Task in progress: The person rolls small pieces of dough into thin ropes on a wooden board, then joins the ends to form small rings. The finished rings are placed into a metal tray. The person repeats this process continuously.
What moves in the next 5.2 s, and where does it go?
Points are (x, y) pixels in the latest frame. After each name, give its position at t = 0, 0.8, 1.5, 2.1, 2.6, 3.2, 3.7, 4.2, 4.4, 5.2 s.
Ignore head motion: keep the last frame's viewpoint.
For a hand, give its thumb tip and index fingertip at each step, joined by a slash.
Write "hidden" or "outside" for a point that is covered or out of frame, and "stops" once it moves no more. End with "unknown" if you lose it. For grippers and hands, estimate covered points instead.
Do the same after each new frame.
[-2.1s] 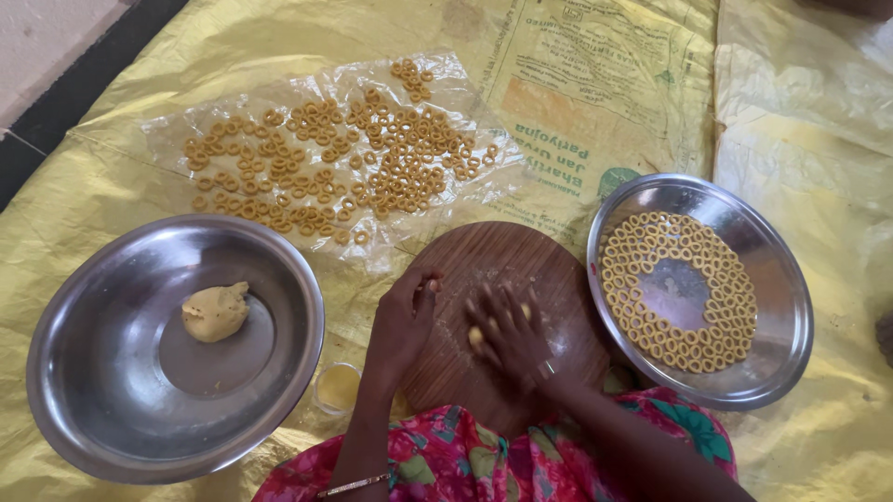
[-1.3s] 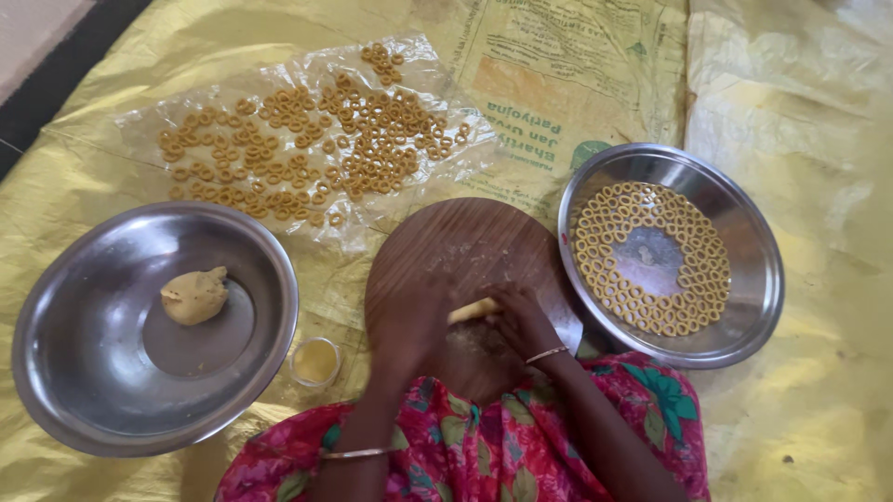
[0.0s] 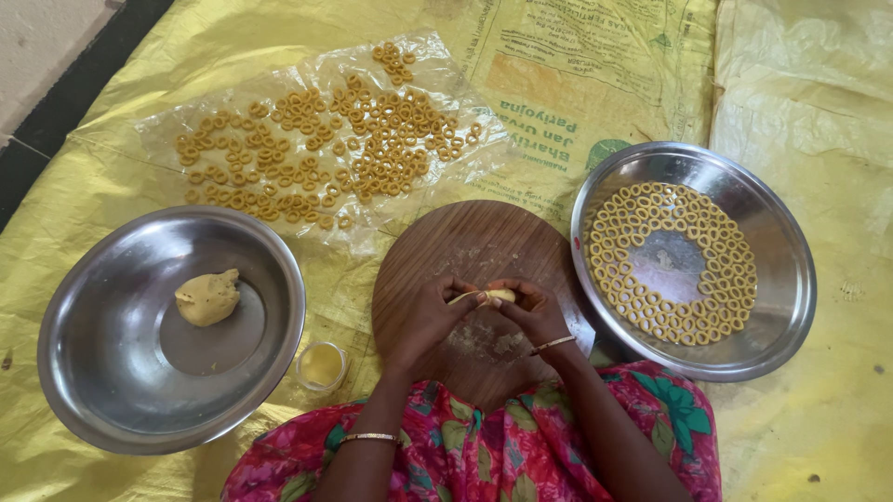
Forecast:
yellow dough rope: (491, 296) (505, 283) (507, 308) (491, 296) (468, 229) (501, 289) (498, 297) (494, 306) (496, 289) (488, 297)
left hand: (482, 297)/(474, 295) (286, 300)/(283, 299) (355, 276)/(339, 266) (377, 272)/(367, 265) (393, 274)/(383, 263) (399, 278)/(391, 264) (410, 279)/(399, 267) (455, 355)/(454, 347) (512, 443)/(490, 440) (546, 440)/(527, 420)
right hand: (498, 303)/(492, 288) (521, 282)/(510, 269) (486, 329)/(492, 293) (469, 311)/(486, 269) (439, 222)/(451, 189) (511, 292)/(505, 276) (459, 227)/(469, 192) (474, 354)/(478, 309) (479, 324)/(479, 283) (473, 332)/(476, 294)

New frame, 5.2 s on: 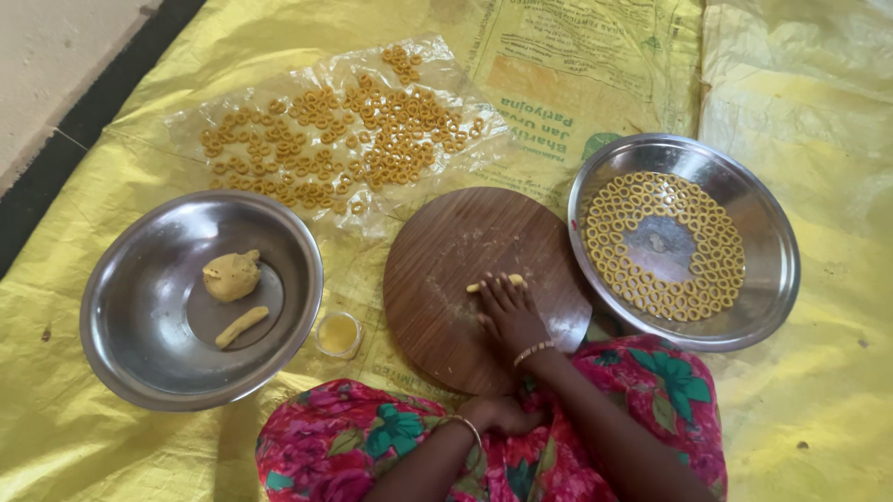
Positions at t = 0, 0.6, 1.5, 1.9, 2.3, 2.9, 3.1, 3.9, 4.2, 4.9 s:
yellow dough rope: (495, 283) (482, 264) (487, 257) (493, 264) (497, 267) (489, 236) (490, 254) (491, 270) (489, 260) (487, 280)
left hand: (554, 416)/(535, 402) (437, 272)/(431, 273) (425, 244)/(424, 247) (440, 246)/(441, 250) (438, 246)/(435, 248) (438, 246)/(437, 248) (438, 245)/(436, 247) (432, 241)/(433, 242) stops
right hand: (482, 317)/(484, 281) (457, 285)/(474, 240) (477, 260)/(495, 220) (492, 276)/(505, 236) (495, 291)/(507, 247) (456, 240)/(469, 200) (457, 274)/(465, 232) (442, 316)/(447, 273) (439, 287)/(441, 250) (461, 320)/(464, 279)

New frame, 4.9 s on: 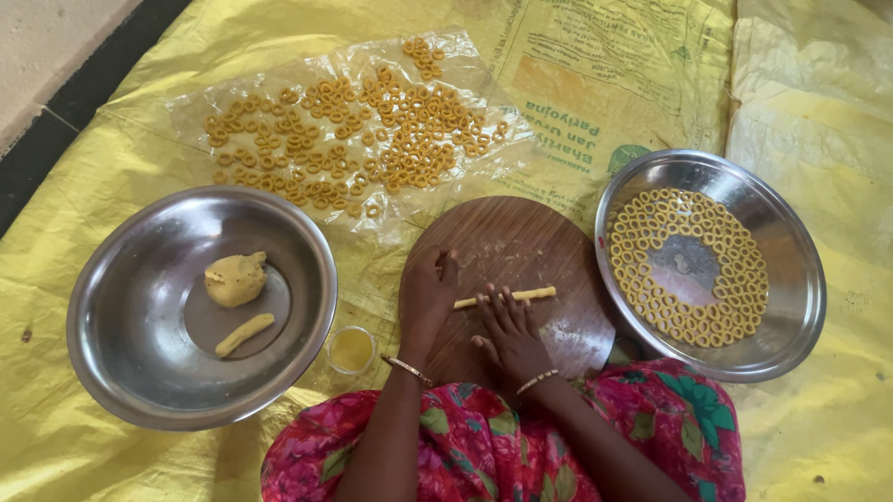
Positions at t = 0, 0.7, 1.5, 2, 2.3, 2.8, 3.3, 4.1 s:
yellow dough rope: (504, 297) (507, 295) (514, 297) (512, 268) (511, 293) (512, 269) stops
right hand: (475, 338)/(480, 295) (499, 337)/(518, 290) (532, 339)/(553, 288) (524, 288)/(552, 241) (536, 335)/(554, 283) (492, 294)/(515, 244) (477, 299)/(496, 249) (450, 289)/(457, 247)

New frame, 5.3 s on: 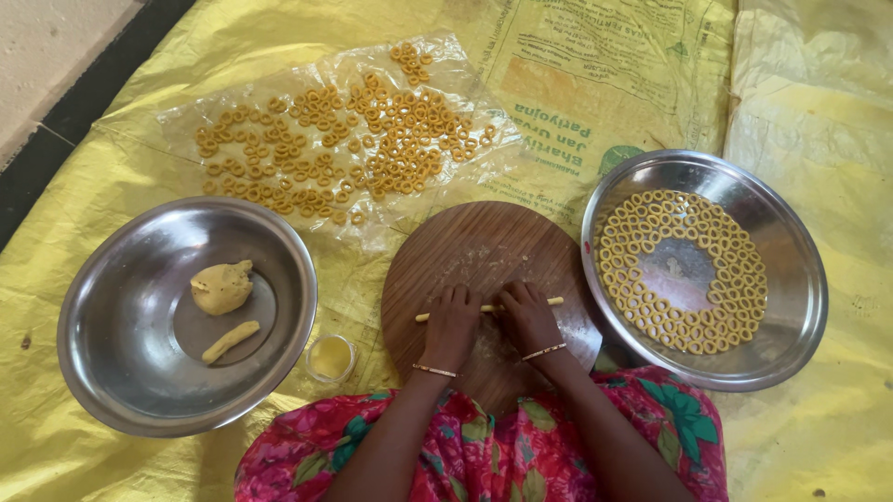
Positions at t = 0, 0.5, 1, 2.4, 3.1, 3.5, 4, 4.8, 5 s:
yellow dough rope: (490, 308) (498, 303) (542, 275) (492, 286) (492, 294) (487, 277) (484, 275) (486, 293) (480, 290)
yellow dough rope: hidden (452, 314) (457, 257) (455, 237) stops
left hand: (475, 315)/(477, 303) (493, 308)/(492, 296) (464, 260)/(459, 253) (403, 250)/(401, 238) (404, 240)/(402, 227) (403, 239)/(402, 227) (405, 240)/(406, 226) (406, 239)/(409, 229) (410, 242)/(412, 231)
right hand: (497, 315)/(498, 301) (507, 305)/(505, 292) (543, 275)/(539, 265) (540, 288)/(544, 277) (512, 323)/(520, 286) (472, 295)/(489, 255) (460, 297)/(480, 254) (453, 333)/(468, 288) (442, 328)/(461, 282)

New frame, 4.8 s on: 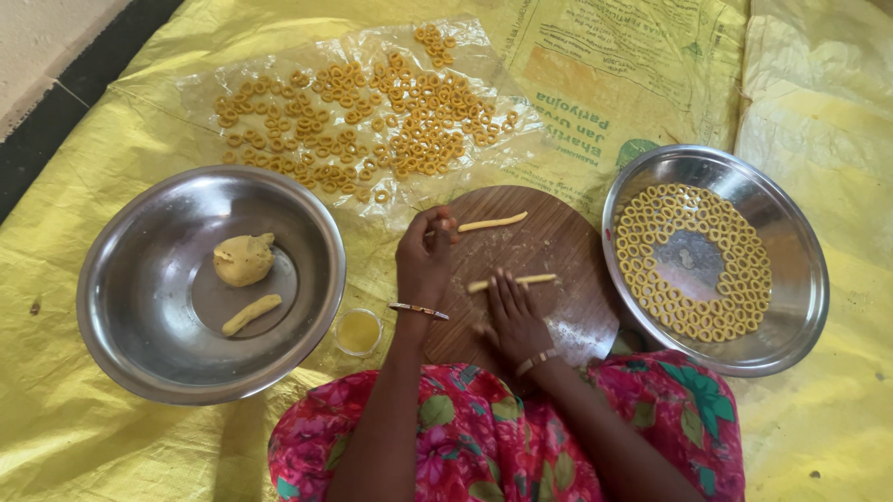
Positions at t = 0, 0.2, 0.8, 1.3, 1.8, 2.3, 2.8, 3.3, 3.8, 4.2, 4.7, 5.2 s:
yellow dough rope: (512, 282) (507, 278) (512, 284) (507, 288) (506, 284) (503, 286) (501, 279) (501, 269) stops
right hand: (478, 320)/(494, 276) (467, 314)/(488, 269) (462, 322)/(476, 278) (452, 337)/(467, 289) (444, 330)/(452, 288) (441, 332)/(447, 293) (440, 326)/(446, 290) (439, 316)/(447, 274) (442, 306)/(454, 264) (446, 293)/(459, 252) (448, 292)/(461, 250) (452, 296)/(468, 255)

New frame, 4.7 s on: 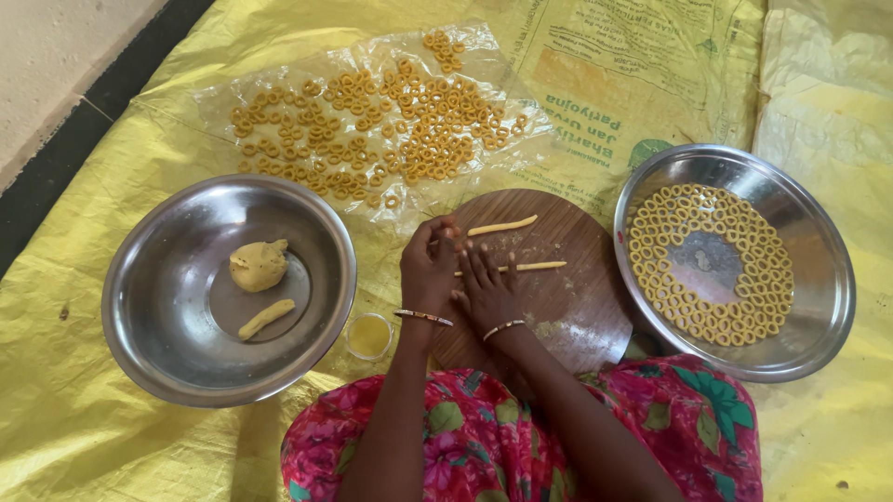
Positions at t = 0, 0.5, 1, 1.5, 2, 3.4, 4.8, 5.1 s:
yellow dough rope: (509, 268) (509, 270) (509, 270) (512, 269) (512, 267) (515, 289) (523, 281) (525, 278)
left hand: (449, 231)/(451, 221) (447, 231)/(449, 222) (447, 233)/(449, 225) (448, 234)/(450, 226) (447, 237)/(449, 227) (452, 247)/(454, 239) stops
right hand: (452, 296)/(464, 254) (456, 300)/(471, 259) (461, 293)/(477, 254) (467, 292)/(483, 251) (472, 290)/(489, 250) (491, 332)/(510, 284) (513, 333)/(532, 287) (529, 290)/(542, 257)

